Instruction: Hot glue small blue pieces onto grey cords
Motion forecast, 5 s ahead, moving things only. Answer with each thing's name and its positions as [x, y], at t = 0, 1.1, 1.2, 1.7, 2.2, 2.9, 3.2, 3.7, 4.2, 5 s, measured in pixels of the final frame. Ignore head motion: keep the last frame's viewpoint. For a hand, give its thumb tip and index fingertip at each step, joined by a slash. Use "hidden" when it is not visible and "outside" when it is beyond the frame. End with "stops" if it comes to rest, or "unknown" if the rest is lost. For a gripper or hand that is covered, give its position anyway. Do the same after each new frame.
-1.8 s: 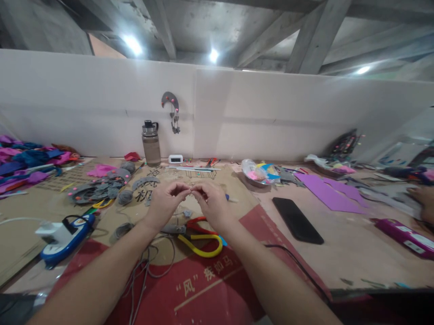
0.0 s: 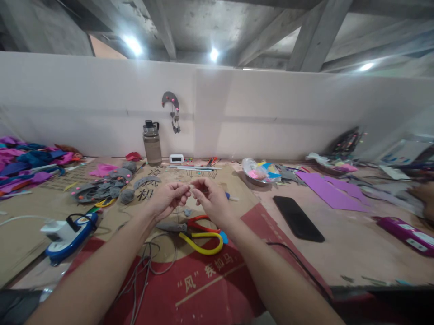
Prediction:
short thin grey cord: [191, 188] [191, 192] [191, 192] [193, 191] [187, 188] [191, 191] [191, 191] [191, 191] [190, 191] [180, 195]
left hand: [189, 187]/[188, 193] [192, 192]/[189, 199] [193, 195]/[190, 201] [194, 195]/[192, 201] [180, 187]/[180, 190] [194, 190]/[191, 195] [191, 191]/[190, 190] [192, 191]/[191, 191] [191, 190]/[192, 190] [180, 178]/[182, 183]
right hand: [192, 190]/[191, 188] [193, 191]/[190, 189] [192, 192]/[190, 193] [192, 193]/[191, 195] [194, 190]/[194, 196] [191, 193]/[193, 193] [191, 193]/[193, 195] [190, 194]/[194, 194] [191, 192]/[194, 195] [184, 201]/[183, 216]

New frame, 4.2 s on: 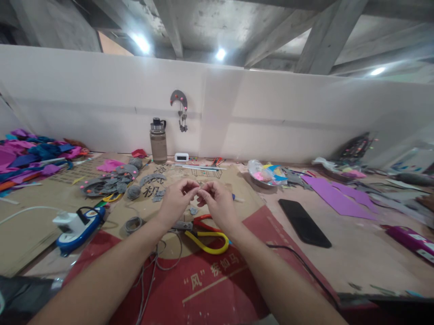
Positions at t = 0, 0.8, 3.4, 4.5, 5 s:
short thin grey cord: [198, 190] [189, 193] hidden hidden hidden
left hand: [199, 188]/[199, 188] [188, 176]/[190, 181] [146, 183]/[146, 176] [160, 206]/[165, 201] [150, 175]/[153, 173]
right hand: [199, 190]/[202, 193] [194, 199]/[192, 213] [194, 204]/[194, 207] [184, 216]/[178, 214] [181, 224]/[179, 224]

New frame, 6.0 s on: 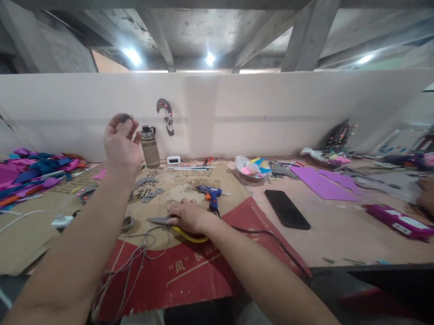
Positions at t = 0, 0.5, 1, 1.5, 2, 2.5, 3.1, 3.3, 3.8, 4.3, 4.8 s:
scissors with yellow and red handles: [178, 227] [178, 227] [178, 227] [178, 227] [178, 227] [178, 227] [176, 216] [181, 190] [188, 189] stops
small grey-blue felt piece: [124, 118] [174, 172] [179, 180] [188, 183] [187, 184] [156, 167] [144, 164] [151, 165] [168, 172] stops
left hand: [132, 119]/[123, 114] [177, 176]/[174, 173] [182, 180]/[180, 177] [189, 185]/[186, 181] [189, 185]/[187, 182] [160, 168]/[157, 166] [147, 164]/[143, 163] [153, 165]/[150, 164] [168, 171]/[167, 171] [167, 171]/[168, 169] [169, 172]/[167, 166]
right hand: [168, 223]/[172, 219] [173, 217]/[172, 217] [180, 194]/[178, 192] [191, 185]/[193, 186] [192, 185]/[192, 187] [197, 187]/[197, 191] [190, 218]/[182, 206] [195, 196]/[184, 177] [199, 194]/[194, 182] stops

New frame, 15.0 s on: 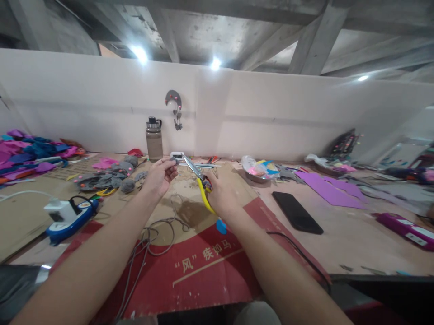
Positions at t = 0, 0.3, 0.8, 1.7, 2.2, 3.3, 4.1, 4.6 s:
left hand: [176, 162]/[173, 159] [179, 162]/[176, 159] [182, 165]/[180, 160] [182, 164]/[181, 160] [183, 165]/[183, 161] [178, 161]/[176, 159] stops

